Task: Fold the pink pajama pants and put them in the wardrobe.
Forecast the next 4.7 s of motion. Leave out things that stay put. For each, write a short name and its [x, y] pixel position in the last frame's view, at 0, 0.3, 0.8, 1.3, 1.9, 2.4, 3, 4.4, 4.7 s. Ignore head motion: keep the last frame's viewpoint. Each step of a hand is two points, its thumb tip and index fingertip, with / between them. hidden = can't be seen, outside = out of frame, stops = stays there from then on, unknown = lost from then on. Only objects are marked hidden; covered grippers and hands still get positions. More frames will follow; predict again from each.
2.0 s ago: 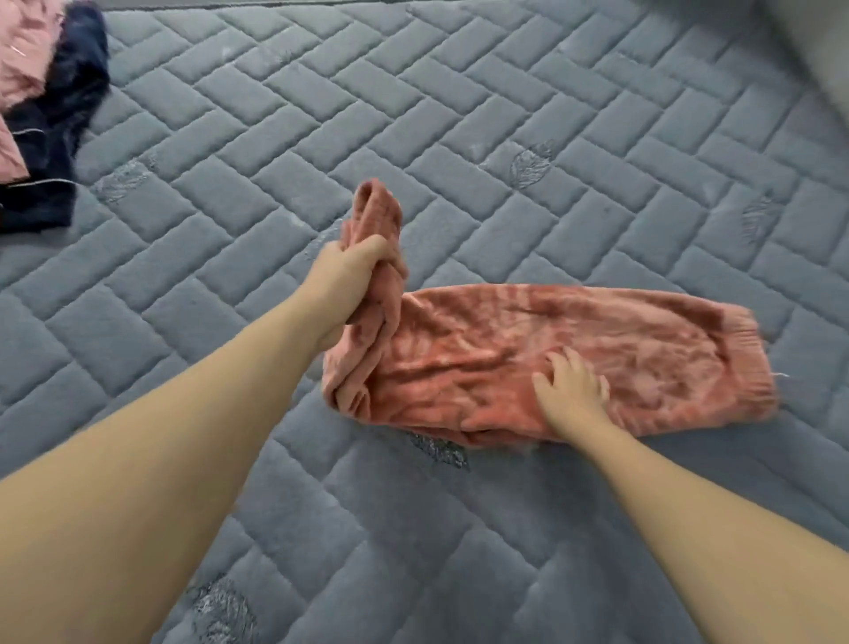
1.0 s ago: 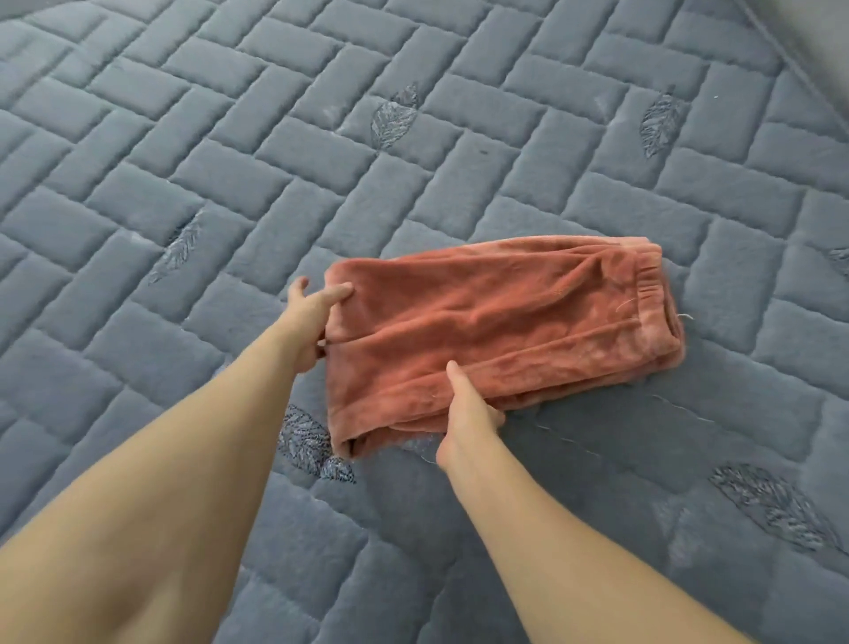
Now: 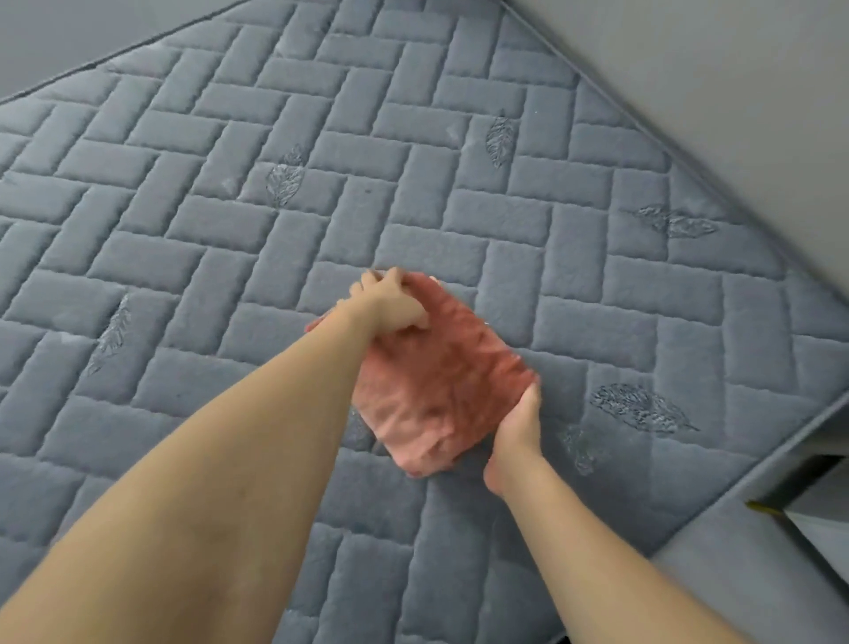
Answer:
coral-pink fleece pajama pants: [435, 378] [412, 371] [468, 391] hidden hidden hidden hidden hidden hidden
left hand: [425, 323]/[404, 282] [432, 325]/[397, 310] [511, 322]/[466, 321] unknown
right hand: [531, 368]/[482, 377] [436, 364]/[464, 344] [575, 368]/[524, 359] unknown

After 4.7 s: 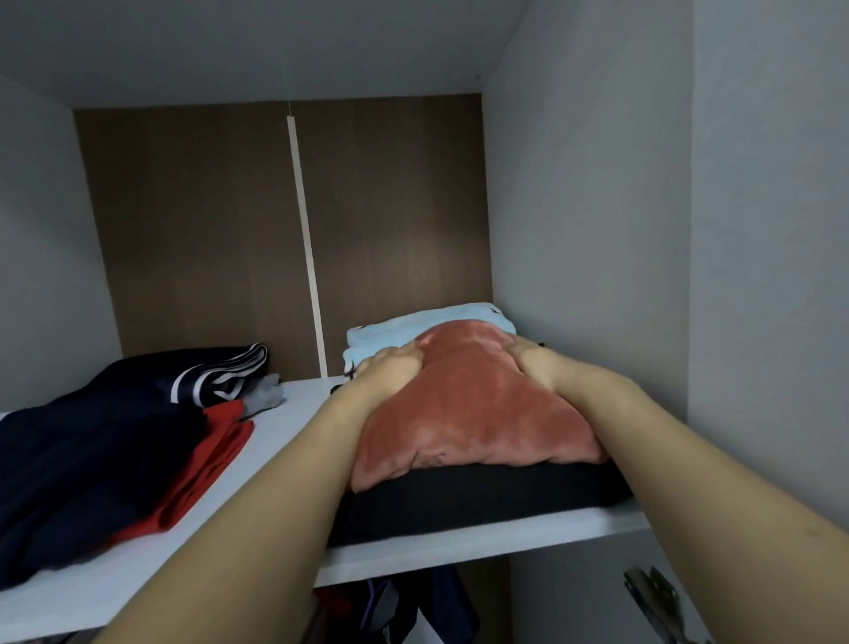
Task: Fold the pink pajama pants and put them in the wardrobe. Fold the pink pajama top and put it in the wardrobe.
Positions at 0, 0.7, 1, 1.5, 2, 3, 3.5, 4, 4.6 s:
coral-pink fleece pajama pants: [471, 405] [462, 417] [404, 489] [404, 489] [404, 489] hidden hidden hidden hidden
left hand: [415, 361]/[401, 361] [377, 311]/[386, 330] [402, 299]/[379, 278] [402, 344]/[398, 244] unknown
right hand: [502, 339]/[497, 332] [526, 266]/[537, 267] [530, 282]/[547, 263] [599, 348]/[618, 264] unknown

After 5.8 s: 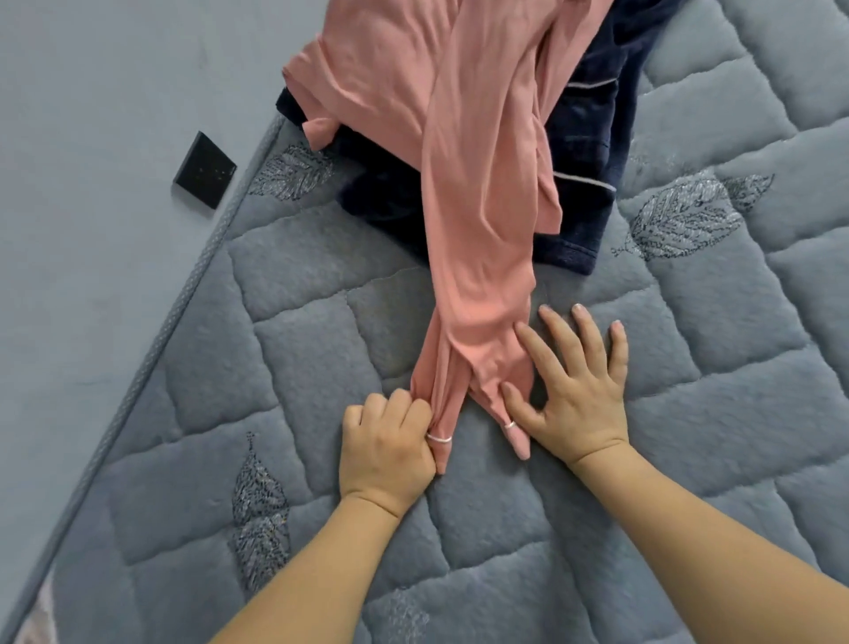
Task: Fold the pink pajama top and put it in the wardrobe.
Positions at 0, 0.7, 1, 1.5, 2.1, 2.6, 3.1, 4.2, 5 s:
pink pajama top with white piping: [458, 113] [480, 233] [728, 492] outside outside outside outside outside outside
left hand: [414, 426]/[412, 430] [423, 420]/[407, 418] [517, 633]/[508, 603] outside outside outside outside unknown
right hand: [506, 375]/[523, 321] [535, 477]/[519, 463] outside outside outside outside outside outside outside

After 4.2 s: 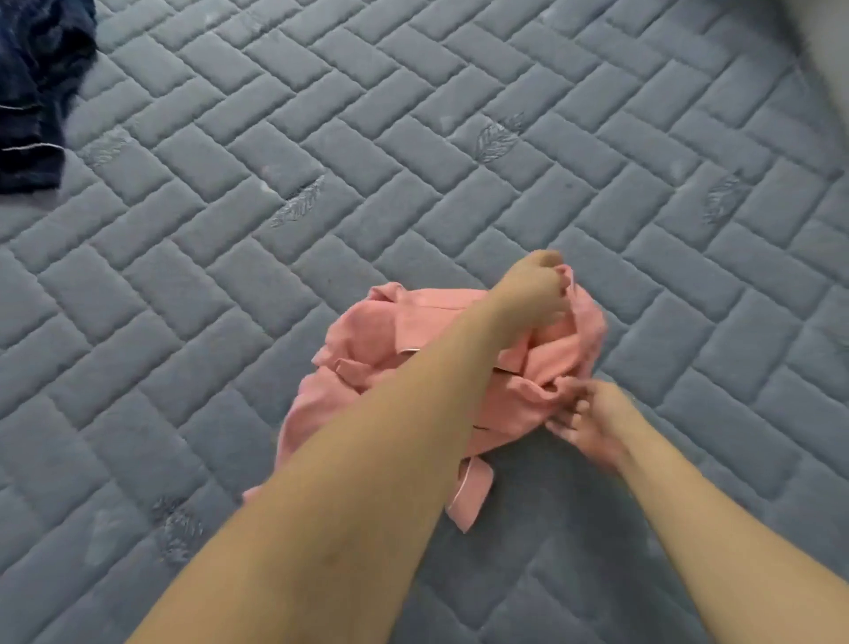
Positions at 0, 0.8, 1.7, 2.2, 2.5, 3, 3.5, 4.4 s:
pink pajama top with white piping: [444, 359] [514, 392] [502, 347] [483, 330] [483, 330] [471, 347] [450, 349] [382, 325]
left hand: [552, 299]/[559, 287] [600, 447]/[614, 453] [424, 192]/[427, 211] [432, 233]/[420, 245] [432, 231]/[419, 242] [404, 303]/[398, 310] [367, 309]/[363, 307] [246, 395]/[236, 390]
right hand: [557, 391]/[545, 381] [667, 341]/[665, 335] [554, 232]/[551, 236] [509, 256]/[517, 244] [510, 254]/[519, 240] [426, 242]/[426, 224] [427, 250]/[430, 231] [326, 282]/[340, 259]

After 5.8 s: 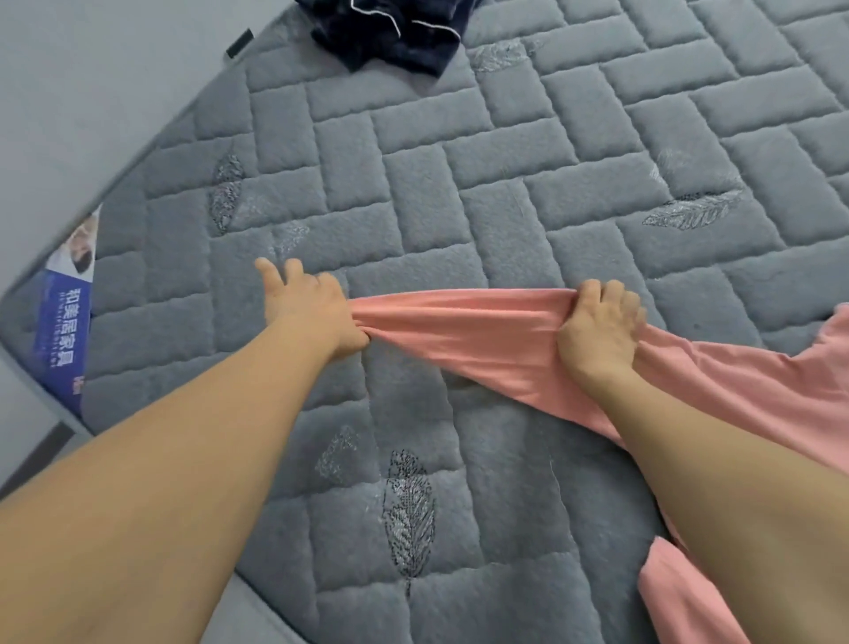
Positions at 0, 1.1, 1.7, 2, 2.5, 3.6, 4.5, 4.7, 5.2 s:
pink pajama top with white piping: [749, 418] [753, 416] outside outside outside outside [802, 471] [748, 517] [748, 517]
left hand: [357, 329]/[323, 301] [347, 377]/[357, 333] [779, 509]/[769, 457] outside outside outside outside outside outside
right hand: [589, 312]/[585, 301] [506, 318]/[500, 296] outside outside outside outside outside outside outside

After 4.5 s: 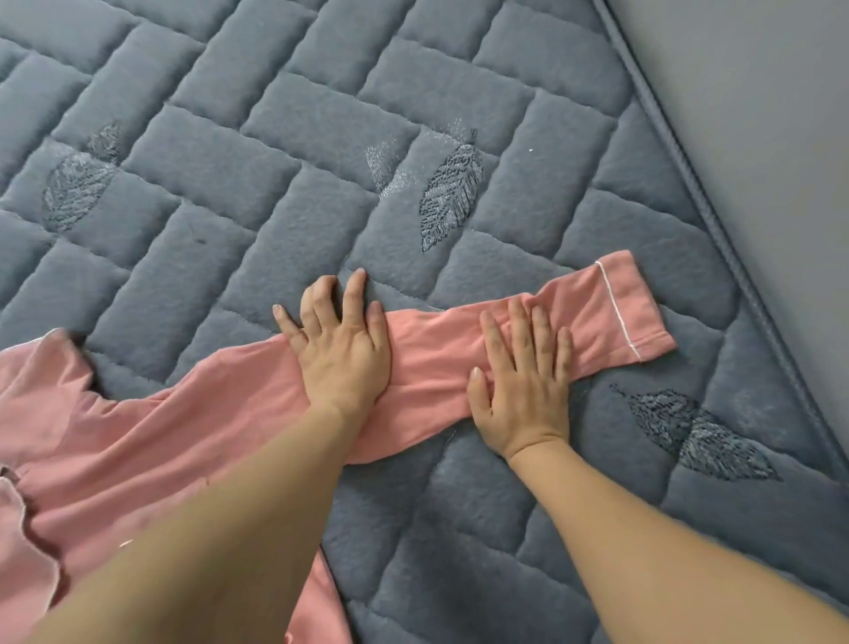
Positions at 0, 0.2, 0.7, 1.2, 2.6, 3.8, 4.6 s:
pink pajama top with white piping: [146, 485] [116, 580] [116, 580] [116, 580] [181, 605] [185, 609] [252, 569]
left hand: [373, 306]/[357, 274] [373, 310]/[356, 278] [346, 488]/[320, 432] [348, 492]/[328, 434] outside outside outside
right hand: [478, 371]/[492, 314] [478, 373]/[490, 315] [481, 373]/[493, 314] [475, 411]/[500, 360] outside outside [53, 387]/[95, 328]

